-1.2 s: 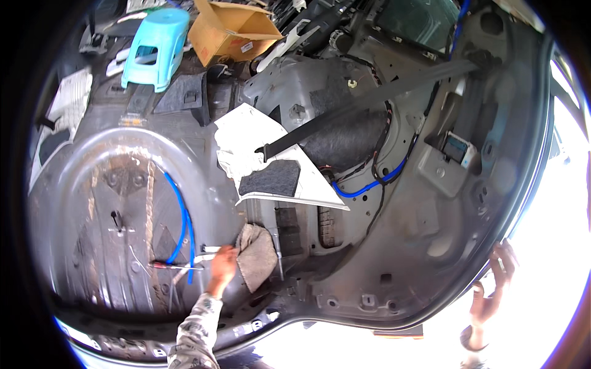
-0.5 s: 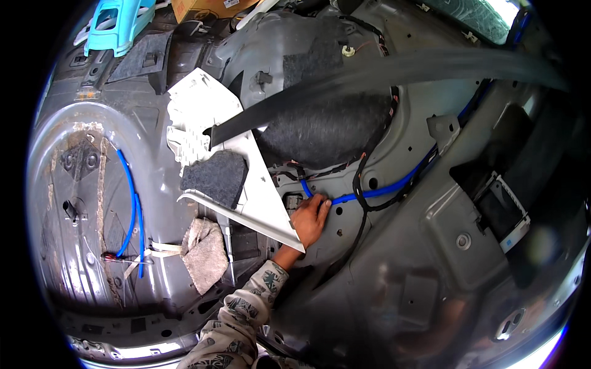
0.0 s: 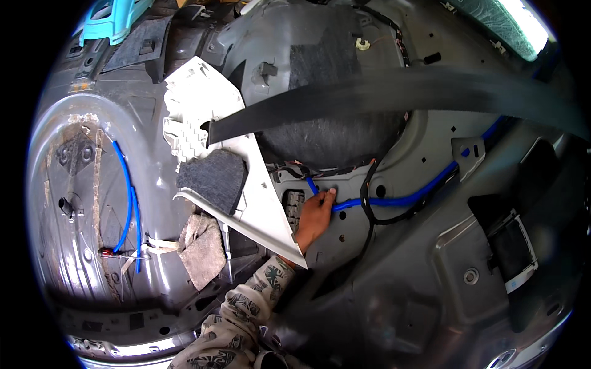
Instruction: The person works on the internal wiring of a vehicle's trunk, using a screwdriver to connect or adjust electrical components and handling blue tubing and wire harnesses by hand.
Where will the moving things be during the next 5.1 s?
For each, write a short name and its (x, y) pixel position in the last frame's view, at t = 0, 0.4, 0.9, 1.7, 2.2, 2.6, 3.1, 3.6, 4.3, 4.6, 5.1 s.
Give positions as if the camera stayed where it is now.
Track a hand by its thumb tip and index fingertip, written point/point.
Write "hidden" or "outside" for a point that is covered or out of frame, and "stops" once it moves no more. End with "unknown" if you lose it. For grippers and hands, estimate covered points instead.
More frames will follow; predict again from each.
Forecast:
long blue hose: (371, 202) (368, 203) (364, 231) (442, 186) (443, 178) (441, 177) (428, 187) (390, 213) (370, 229) stops
left hand: (334, 191)/(329, 205) (332, 199)/(327, 201) (334, 217)/(328, 199) (341, 224)/(341, 209) (347, 218)/(343, 195) (346, 224)/(343, 198) (297, 196)/(301, 180) (296, 176)/(302, 164) (296, 205)/(295, 191) (342, 218)/(340, 195) (354, 228)/(361, 204)
right hand: outside/(437, 350) (433, 368)/(442, 351) (446, 355)/(440, 344) (362, 208)/(364, 202) (379, 209)/(377, 200) (375, 213)/(373, 200) (336, 199)/(336, 194) (306, 168)/(303, 169) (302, 198)/(305, 195) (321, 182)/(324, 174) unknown

